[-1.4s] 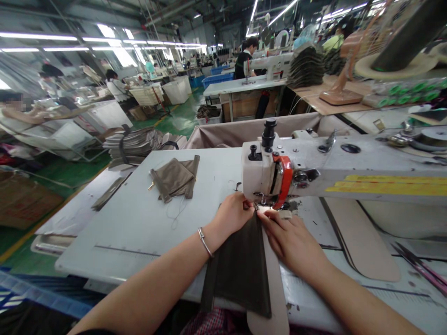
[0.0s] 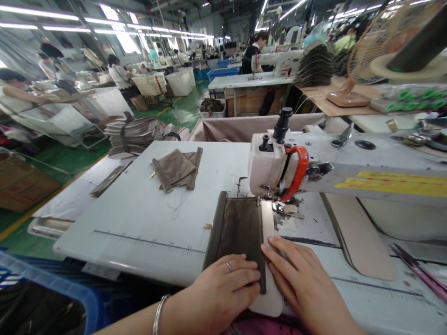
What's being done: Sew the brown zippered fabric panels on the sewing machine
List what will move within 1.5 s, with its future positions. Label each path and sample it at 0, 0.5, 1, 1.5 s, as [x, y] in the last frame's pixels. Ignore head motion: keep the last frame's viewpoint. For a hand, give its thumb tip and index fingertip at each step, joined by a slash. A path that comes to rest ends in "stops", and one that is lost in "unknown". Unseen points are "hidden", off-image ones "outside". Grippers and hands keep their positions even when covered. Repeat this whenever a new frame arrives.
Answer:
brown zippered fabric panel: [236, 238] [237, 214] [236, 194] [236, 180]
beige rounded strip: [267, 246] [267, 224] [266, 207] [263, 204]
left hand: [254, 306]/[266, 292] [252, 264]/[263, 257] [252, 233]/[259, 229] [254, 216]/[260, 212]
right hand: [276, 269]/[263, 249] [277, 265]/[263, 246] [272, 248]/[262, 231] [267, 227]/[261, 211]

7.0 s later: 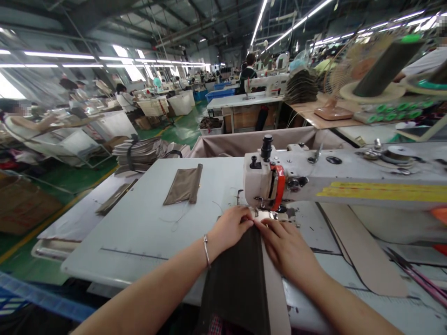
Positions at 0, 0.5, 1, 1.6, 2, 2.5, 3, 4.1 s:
brown zippered fabric panel: [234, 277] [237, 266] [241, 262] [240, 256] [241, 259] [238, 263] [235, 242] [233, 205]
beige rounded strip: [273, 284] [274, 276] [275, 274] [272, 274] [273, 273] [271, 275] [265, 248] [262, 219]
left hand: [251, 223]/[253, 223] [250, 213]/[251, 217] [251, 212]/[252, 213] [260, 294]/[265, 275] [259, 254]/[261, 244] [254, 234]/[258, 222] [258, 306]/[264, 299] [254, 240]/[262, 237]
right hand: [268, 240]/[256, 221] [267, 239]/[259, 220] [268, 240]/[259, 223] [267, 239]/[259, 225] [267, 241]/[259, 227] [268, 242]/[259, 226] [274, 268]/[262, 249] [269, 252]/[261, 236]

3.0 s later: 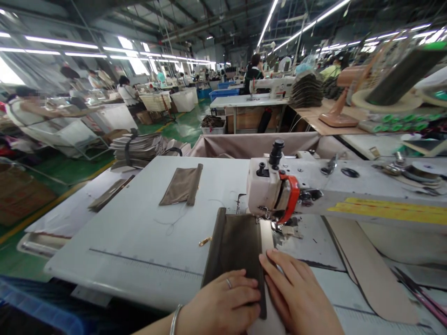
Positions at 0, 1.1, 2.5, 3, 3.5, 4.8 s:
brown zippered fabric panel: [236, 255] [234, 212] [234, 195] [220, 159] hidden hidden
beige rounded strip: [267, 262] [265, 229] [260, 222] [234, 160] hidden hidden
beige rounded strip: [367, 265] [367, 265] [367, 265] [376, 268] [274, 298] [262, 279]
left hand: [257, 325]/[262, 317] [254, 250]/[262, 247] [250, 226]/[258, 226] unknown
right hand: [274, 282]/[262, 261] [270, 264]/[261, 246] [300, 258]/[292, 246] [378, 279]/[388, 255] unknown

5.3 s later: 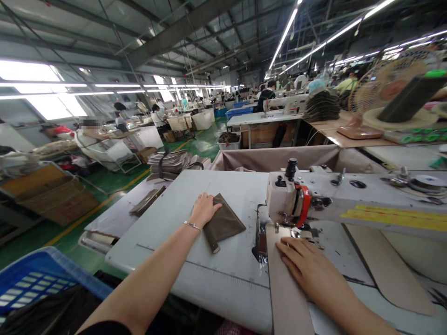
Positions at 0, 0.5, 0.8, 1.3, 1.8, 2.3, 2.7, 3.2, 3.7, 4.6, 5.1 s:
brown zippered fabric panel: [221, 223] [260, 286] [266, 281] [265, 272] [263, 266] [263, 269] [263, 266] [262, 257] [259, 241] [259, 221] [258, 207]
beige rounded strip: [286, 281] [297, 301] [300, 297] [298, 291] [297, 292] [297, 296] [296, 293] [294, 285] [289, 257] [286, 239] [284, 233]
left hand: [219, 204]/[215, 200] [268, 236]/[271, 238] [271, 232]/[271, 236] [273, 227]/[272, 230] outside [279, 253]/[279, 235] [278, 251]/[279, 235] [283, 289]/[284, 263] [276, 309]/[289, 296] [275, 265]/[284, 260] [276, 246]/[279, 243]
right hand: [287, 259]/[277, 246] [288, 254]/[280, 239] [289, 255]/[280, 236] [288, 255]/[280, 235] [288, 255]/[279, 241] [289, 259]/[281, 244] [290, 258]/[281, 242] [294, 275]/[282, 254] [301, 292]/[284, 270] [299, 282]/[286, 264] [290, 260]/[282, 244]

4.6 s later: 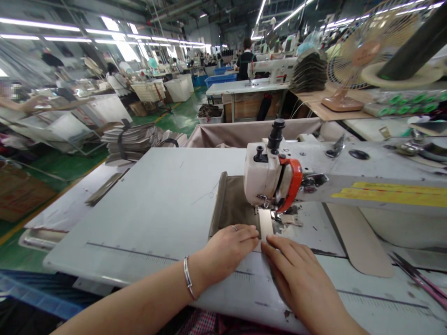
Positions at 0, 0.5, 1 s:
brown zippered fabric panel: [234, 207] [234, 190] [232, 186]
beige rounded strip: [265, 221] [263, 214] [261, 211]
left hand: [252, 249]/[262, 243] [254, 228]/[258, 225] [253, 219]/[257, 218]
right hand: [276, 263]/[263, 246] [268, 241]/[261, 226] [267, 233]/[260, 217]

